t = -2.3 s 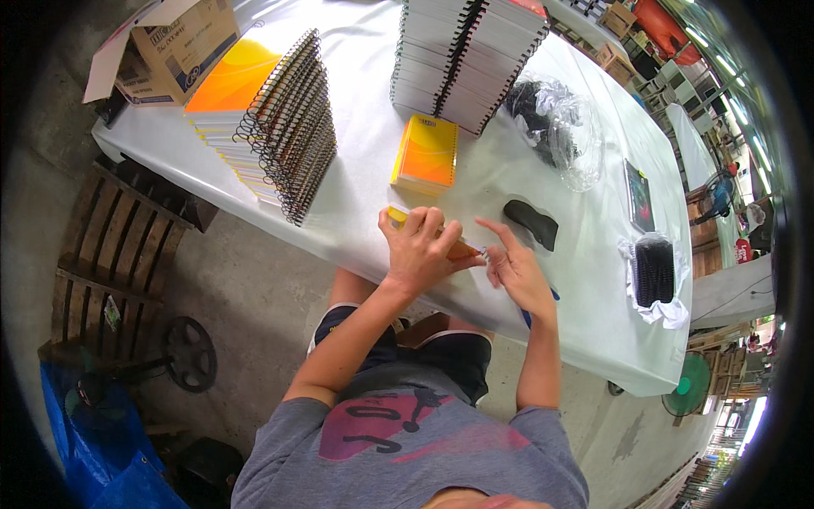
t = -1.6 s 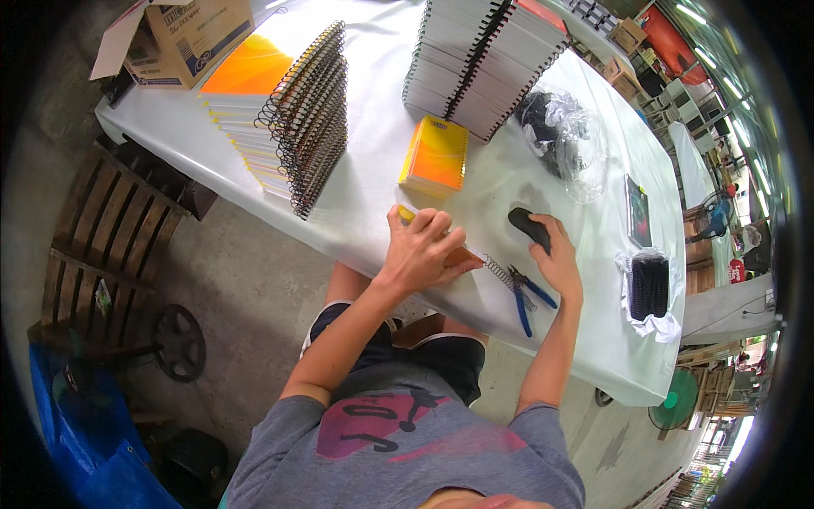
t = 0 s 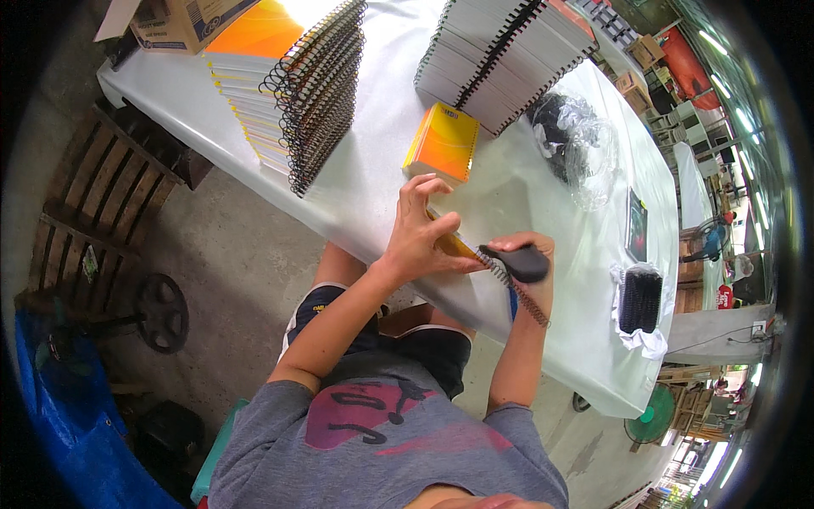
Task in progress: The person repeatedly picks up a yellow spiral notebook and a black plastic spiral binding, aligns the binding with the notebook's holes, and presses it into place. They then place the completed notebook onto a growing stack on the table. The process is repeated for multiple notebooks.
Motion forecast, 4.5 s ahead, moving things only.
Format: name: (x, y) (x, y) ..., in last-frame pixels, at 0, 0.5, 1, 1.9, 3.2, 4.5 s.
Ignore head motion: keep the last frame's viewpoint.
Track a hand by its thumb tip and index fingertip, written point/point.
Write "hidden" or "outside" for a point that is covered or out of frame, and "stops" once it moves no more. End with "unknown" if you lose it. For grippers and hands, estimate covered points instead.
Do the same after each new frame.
yellow-orange notebook: (449, 242) (450, 242) (458, 251) (459, 248) (460, 250) (473, 213)
black flat rubbing pad: (516, 262) (502, 255) (500, 243) (498, 225) (475, 220) (537, 230)
blue-handled cutting pliers: (514, 300) (514, 300) (514, 300) (514, 300) (514, 300) (484, 268)
black spiral coil: (514, 288) (507, 278) (502, 272) (488, 263) (473, 251) (481, 212)
left hand: (473, 264)/(450, 228) (468, 261)/(446, 228) (471, 260)/(443, 208) (470, 261)/(432, 190) (468, 264)/(431, 199) (440, 232)/(448, 207)
right hand: (508, 250)/(501, 244) (498, 244)/(489, 233) (494, 236)/(488, 227) (487, 226)/(479, 215) (473, 215)/(460, 203) (460, 280)/(471, 250)

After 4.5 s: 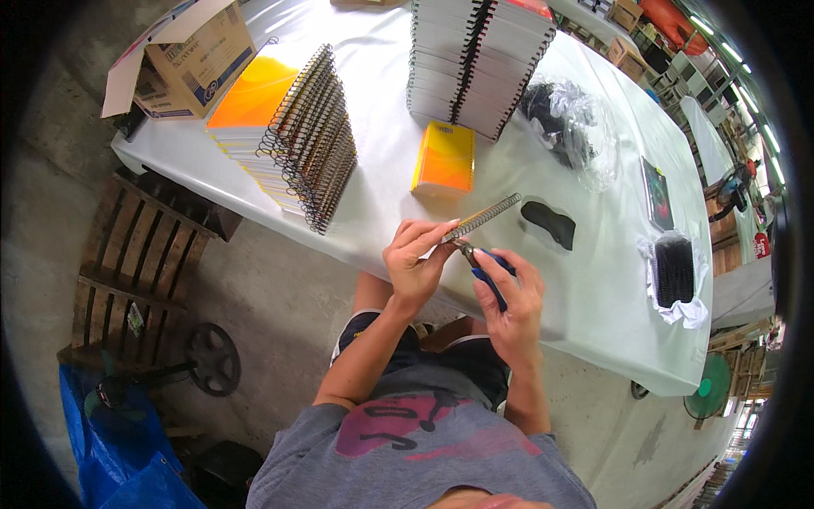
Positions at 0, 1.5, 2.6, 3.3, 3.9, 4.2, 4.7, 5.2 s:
yellow-orange notebook: (477, 220) (381, 185) (263, 86) stops
yellow-orange notebook: (446, 157) (446, 157) (446, 157) (459, 164) (462, 249) stops
blue-handled cutting pliers: (486, 270) (561, 290) stops
black spiral coil: (482, 218) (340, 140) (230, 84) stops
left hand: (453, 244)/(454, 219) (291, 223)/(268, 209) (222, 122)/(224, 99) (269, 266)/(238, 239) (491, 266)/(486, 230) (493, 265)/(477, 240) stops
right hand: (476, 286)/(481, 256) (463, 148)/(489, 102) (309, 48)/(312, 41) (466, 178)/(485, 169) (532, 277)/(540, 245) (653, 282)/(669, 275) (653, 293)/(682, 277) (658, 294)/(682, 279)

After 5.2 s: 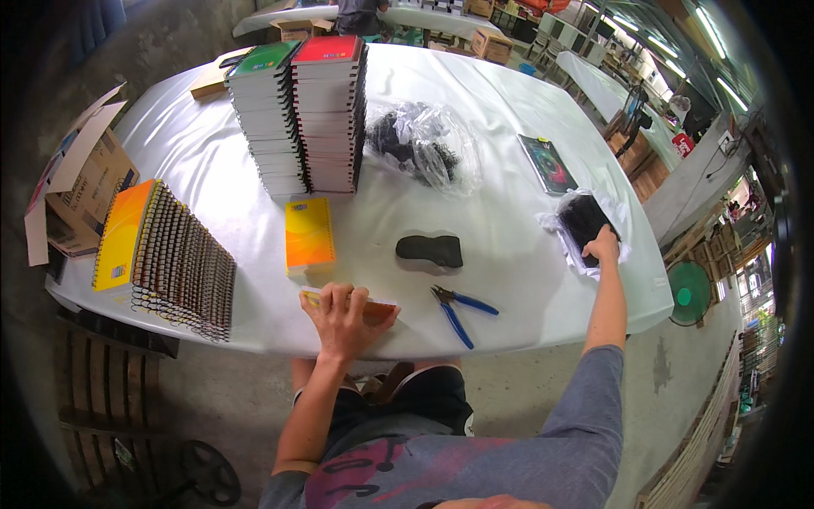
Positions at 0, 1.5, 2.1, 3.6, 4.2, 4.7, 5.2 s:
black flat rubbing pad: (429, 249) (429, 249) (429, 249) (419, 253) (421, 313) (413, 307) (410, 303)
black spiral coil: hidden hidden (432, 301) (428, 326) (429, 332) (434, 331) (430, 321)
bunch of black spiral coils: (584, 229) (543, 235) (543, 244) stops
left hand: (392, 309)/(365, 296) (383, 310)/(360, 299) (391, 315)/(365, 302) (397, 321)/(371, 304) (397, 327)/(366, 313) (393, 322)/(363, 310) (380, 319)/(351, 304)
right hand: (586, 253)/(605, 227) (561, 228)/(562, 207) (428, 302)/(419, 290) (438, 262)/(424, 244) (419, 307)/(411, 303) (410, 299)/(400, 299) (405, 296)/(391, 296)

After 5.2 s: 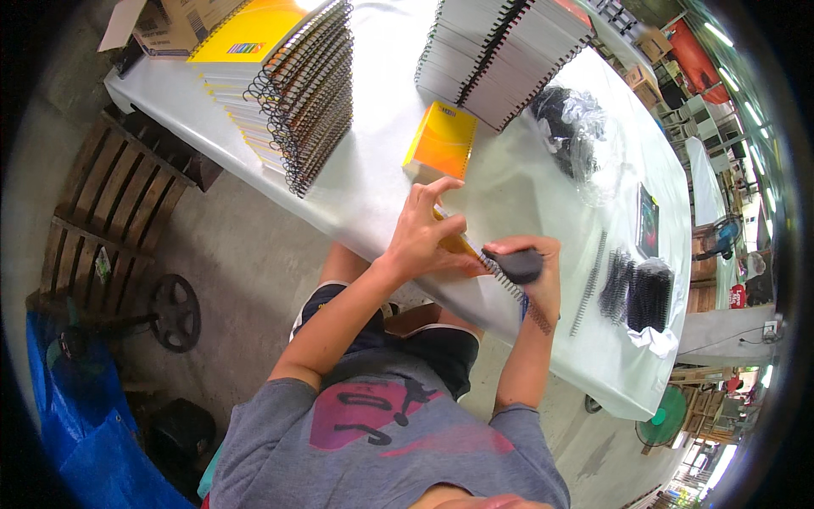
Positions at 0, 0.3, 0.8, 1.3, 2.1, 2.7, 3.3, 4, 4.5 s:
yellow-orange notebook: (452, 239) (455, 244) (458, 243) (461, 246) (461, 243) (461, 245) (459, 245) (456, 222) (454, 212)
black flat rubbing pad: (515, 265) (498, 253) (497, 242) (494, 231) (484, 211) (488, 212) (501, 205) stops
blue-handled cutting pliers: (524, 305) (524, 305) (524, 305) (524, 305) (524, 305) (524, 305) (524, 305) (478, 268) (472, 270)
black spiral coil: (516, 291) (514, 286) (507, 277) (503, 269) (480, 247) (475, 247) (471, 236) (465, 219) (459, 212)
left hand: (470, 261)/(456, 231) (471, 261)/(455, 235) (480, 260)/(459, 215) (480, 253)/(452, 205) (478, 255)/(438, 192) (476, 253)/(434, 195) (448, 224)/(440, 215) (444, 229)/(397, 177) (439, 227)/(413, 188)
right hand: (507, 255)/(498, 247) (504, 247)/(494, 240) (505, 240)/(491, 232) (505, 235)/(487, 222) (485, 217)/(472, 207) (478, 211)/(467, 198) (538, 279)/(565, 257) (461, 280)/(478, 247) (453, 281)/(472, 246)

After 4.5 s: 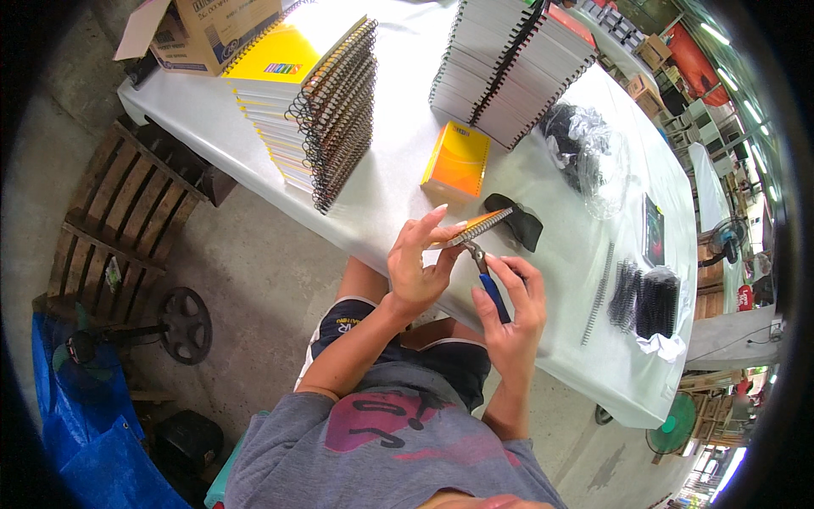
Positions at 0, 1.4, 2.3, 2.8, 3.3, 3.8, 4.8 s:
yellow-orange notebook: (473, 228) (477, 228) outside (297, 42) (300, 38) (292, 40) (292, 40)
yellow-orange notebook: (459, 159) (459, 159) (459, 159) (459, 159) (459, 159) (459, 159) (459, 244)
blue-handled cutting pliers: (491, 281) (551, 312) stops
black spiral coil: (478, 228) (484, 189) outside (341, 46) (340, 50) stops
left hand: (456, 242)/(434, 205) (397, 223)/(388, 200) (205, 49)/(201, 22) (259, 74)/(255, 47) (266, 75)/(254, 49) (170, 128)/(164, 96) (485, 269)/(493, 232)
right hand: (472, 293)/(489, 259) (530, 214)/(555, 177) outside (346, 14)/(365, 10) (346, 2)/(361, 7) (484, 119)/(519, 101) (492, 275)/(496, 250)

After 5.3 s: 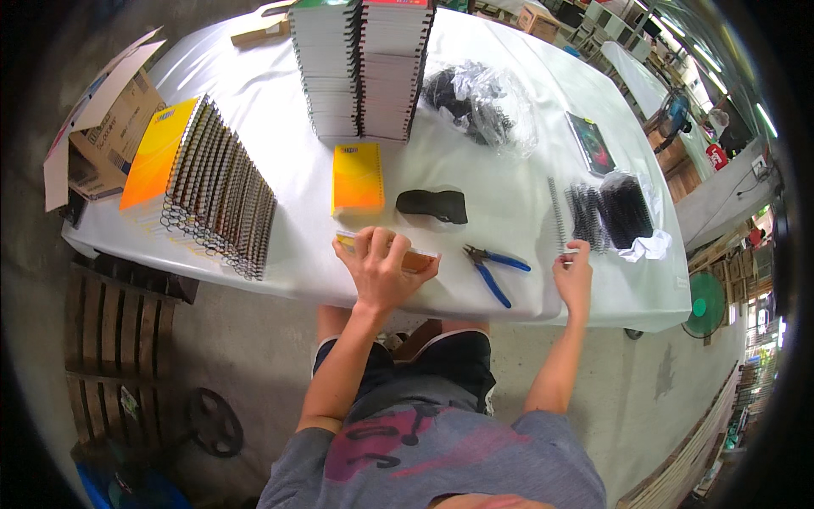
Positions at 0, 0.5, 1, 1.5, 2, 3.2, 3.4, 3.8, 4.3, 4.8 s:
yellow-orange notebook: (392, 255) (389, 262) (388, 259) (380, 258) (378, 261) (379, 262) (380, 260) (387, 261) (396, 262) (407, 266)
black flat rubbing pad: (431, 205) (431, 205) (431, 205) (431, 205) (431, 205) (442, 251) (450, 255) (439, 241) (416, 239) (392, 238)
black spiral coil: (558, 223) (465, 254) (457, 264) (450, 267) (454, 280) (458, 275) (462, 277) (449, 273) (450, 274) (435, 272)
left hand: (433, 258)/(406, 251) (433, 262)/(410, 245) (434, 263)/(410, 251) (429, 267)/(408, 246) (429, 270)/(409, 252) (425, 274)/(393, 251) (425, 275)/(393, 253) (422, 272)/(393, 255) (414, 271)/(378, 244) (405, 273)/(365, 237)
right hand: (555, 263)/(569, 246) (462, 257)/(454, 245) (458, 259)/(441, 253) (445, 271)/(439, 248) (452, 240)/(439, 223) (445, 253)/(430, 247) (441, 254)/(425, 245) (433, 251)/(418, 239) (421, 247)/(406, 235) (404, 246)/(390, 234)

